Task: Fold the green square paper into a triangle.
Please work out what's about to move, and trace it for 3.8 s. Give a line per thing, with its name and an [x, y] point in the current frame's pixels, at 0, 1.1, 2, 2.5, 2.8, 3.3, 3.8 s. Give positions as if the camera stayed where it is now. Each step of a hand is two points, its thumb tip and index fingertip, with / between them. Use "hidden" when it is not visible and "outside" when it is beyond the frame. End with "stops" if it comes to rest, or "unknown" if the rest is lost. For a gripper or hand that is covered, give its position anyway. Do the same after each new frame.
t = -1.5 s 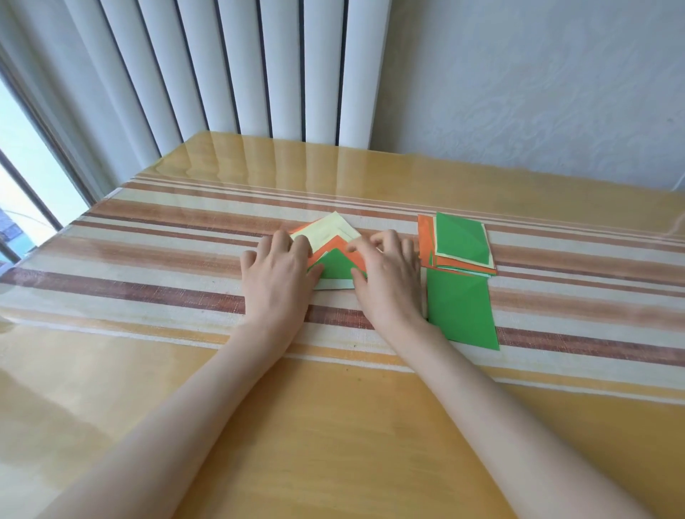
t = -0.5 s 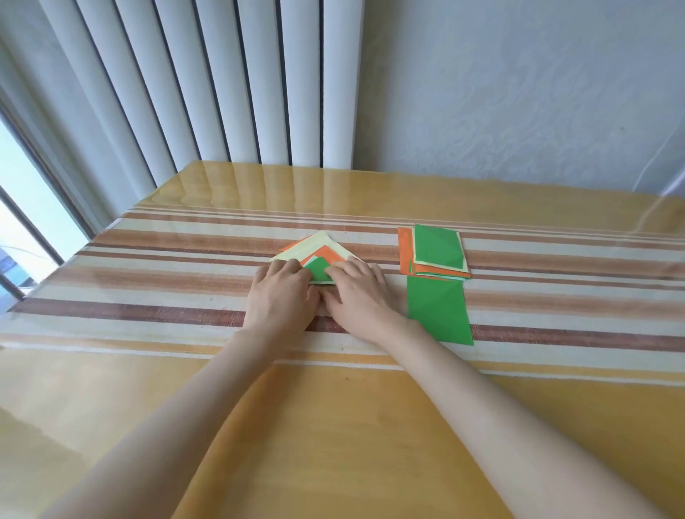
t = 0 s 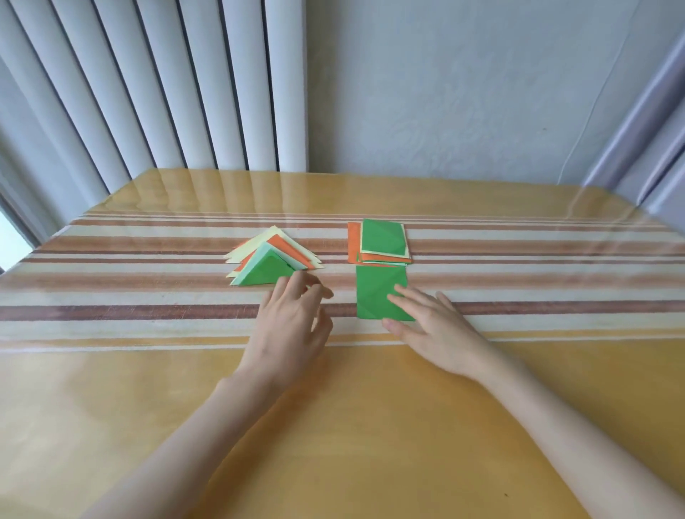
green paper sheet: [382, 291] [373, 342] [368, 358] [366, 358] [362, 358] [363, 358] [373, 360]
left hand: [322, 308]/[325, 301] [370, 361]/[356, 328] [349, 328]/[348, 333] [342, 366]/[345, 347] [339, 358]/[342, 344] [317, 356]/[346, 334] [339, 370]/[351, 347]
right hand: [382, 320]/[385, 286] [376, 385]/[368, 325] [383, 311]/[390, 328] [392, 326]/[405, 326] [364, 375]/[373, 355] [383, 363]/[379, 348] [383, 350]/[375, 306]

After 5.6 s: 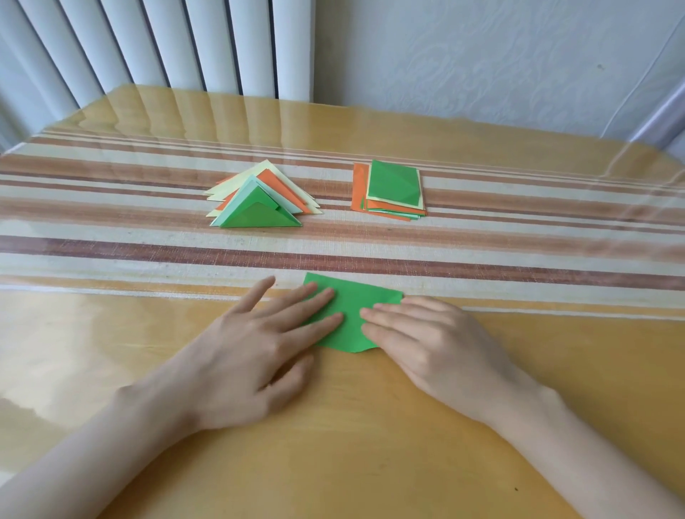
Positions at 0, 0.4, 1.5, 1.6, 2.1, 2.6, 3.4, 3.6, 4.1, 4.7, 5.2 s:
green paper sheet: [349, 310] [331, 306] [340, 297] [344, 295] [343, 298] [347, 300] [332, 306] [334, 301] [363, 312] [371, 333] [362, 332]
left hand: [310, 352]/[337, 313] [287, 377]/[304, 341] [329, 358]/[318, 344] [341, 355]/[319, 347] [352, 349]/[344, 320] [363, 339]/[359, 307] [295, 342]/[286, 339] [326, 334]/[296, 314] [329, 315]/[341, 265] [320, 314]/[334, 307] [320, 337]/[332, 311]
right hand: [387, 339]/[368, 333] [365, 298]/[371, 313] [364, 342]/[357, 309] [367, 353]/[355, 317] [393, 309]/[390, 298] [401, 304]/[391, 295] [398, 308]/[391, 297] [396, 310]/[393, 305] [365, 287]/[361, 247] [384, 316]/[378, 313] [410, 332]/[361, 292]

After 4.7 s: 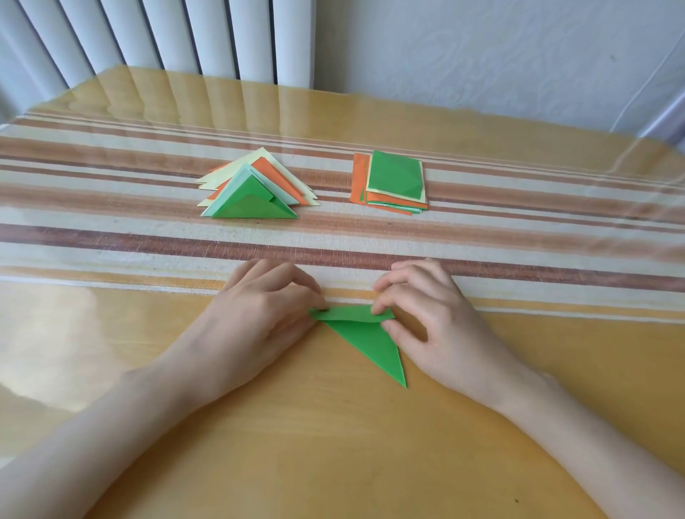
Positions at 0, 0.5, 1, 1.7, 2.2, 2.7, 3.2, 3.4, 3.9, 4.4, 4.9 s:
green paper sheet: [367, 333] [358, 332] [365, 334] [365, 333] [367, 336] [360, 312] [352, 344] [356, 345] stops
left hand: [314, 312]/[330, 304] [313, 336]/[327, 309] [302, 335]/[303, 320] [305, 338]/[303, 315] [324, 340]/[330, 289] [340, 317]/[338, 298] [346, 349]/[330, 313] [346, 347]/[342, 318] [323, 326]/[350, 307] stops
right hand: [382, 315]/[375, 311] [408, 332]/[358, 289] [436, 334]/[394, 298] [423, 338]/[399, 301] [368, 327]/[366, 278] [361, 280]/[353, 267] [363, 308]/[369, 286] [353, 290]/[361, 301] [385, 303]/[386, 300] [387, 310]/[381, 308] [370, 312]/[376, 295]

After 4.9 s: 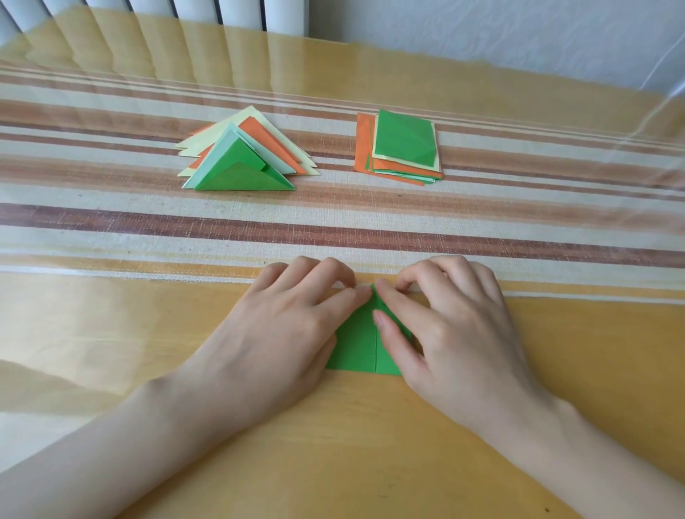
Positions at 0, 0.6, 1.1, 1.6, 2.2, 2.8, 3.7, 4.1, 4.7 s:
green paper sheet: [365, 340] [371, 338] [373, 339] [358, 334] [351, 315] [353, 312] [360, 311] [366, 313] [371, 308]
left hand: [327, 319]/[359, 289] [328, 320]/[358, 289] [327, 321]/[358, 289] [384, 378]/[365, 279] [319, 323]/[342, 268] [339, 274]/[326, 253] [301, 281]/[327, 273] [305, 290]/[328, 276] [328, 291]/[324, 282]
right hand: [382, 300]/[386, 279] [403, 308]/[397, 280] [411, 332]/[410, 315] [384, 312]/[390, 321] [370, 259]/[360, 254] [396, 270]/[391, 247] [410, 286]/[381, 278] [439, 309]/[383, 275] [475, 306]/[408, 276]

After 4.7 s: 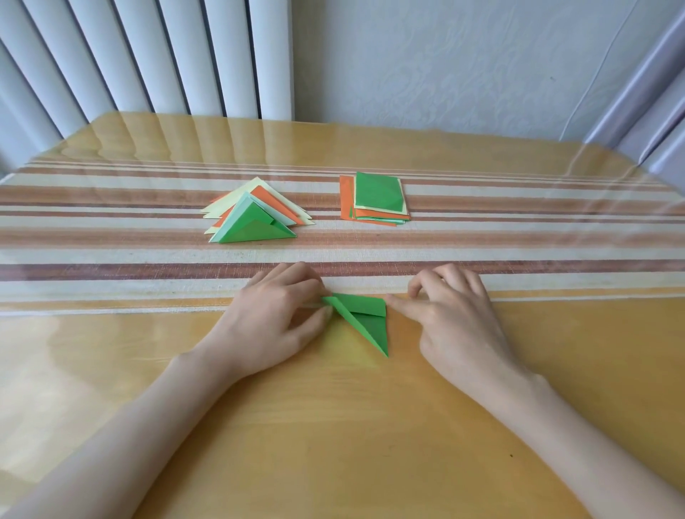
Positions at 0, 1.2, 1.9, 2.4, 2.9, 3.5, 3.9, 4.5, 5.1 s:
green paper sheet: [364, 319] [355, 260] [249, 237] [255, 235] [256, 247] [253, 246] [244, 244] [248, 241] [237, 237]
left hand: [330, 306]/[326, 303] [327, 268]/[303, 271] [225, 236]/[219, 229] [243, 217]/[237, 210] [236, 232]/[239, 225] [242, 232]/[249, 228] [213, 257]/[230, 257] [226, 267]/[236, 247] [348, 255]/[350, 257]
right hand: [441, 308]/[390, 293] [344, 277]/[342, 275] [278, 227]/[281, 235] [272, 224]/[270, 217] [269, 237]/[282, 205] [256, 226]/[253, 201] [276, 244]/[248, 234] [326, 267]/[283, 233] [375, 212]/[383, 184]

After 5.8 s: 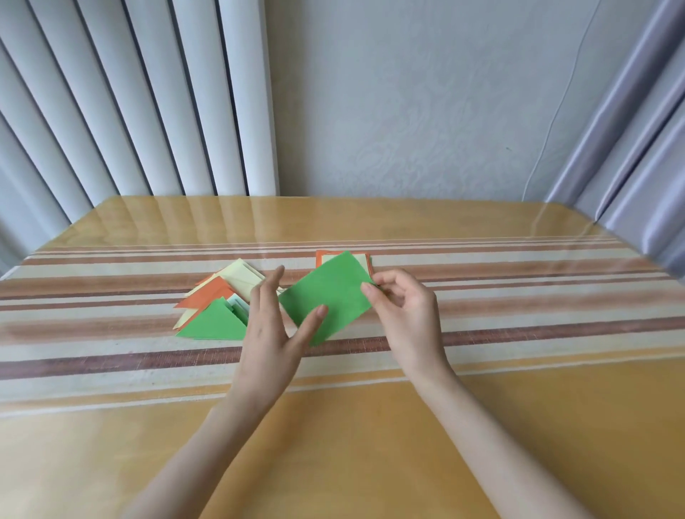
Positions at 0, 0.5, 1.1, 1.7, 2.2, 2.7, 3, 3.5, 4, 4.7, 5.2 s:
green paper sheet: [326, 296] [334, 382] [324, 384] [327, 372] [333, 370] [334, 369] [332, 369] [321, 376] [327, 378] [341, 389] [326, 382]
left hand: [324, 306]/[286, 268] [306, 384]/[313, 377] [313, 419]/[307, 389] [297, 380]/[283, 387] [277, 390]/[318, 384] [286, 409]/[311, 397] [298, 389]/[310, 387] [313, 380]/[309, 357] [300, 393]/[319, 365] [336, 428]/[341, 363] [321, 436]/[324, 389]
right hand: [363, 285]/[365, 287] [354, 361]/[353, 350] [329, 414]/[321, 380] [326, 371]/[350, 377] [348, 372]/[349, 343] [357, 377]/[365, 360] [353, 376]/[354, 359] [350, 382]/[338, 363] [326, 392]/[329, 353] [350, 393]/[359, 380] [352, 396]/[360, 381]

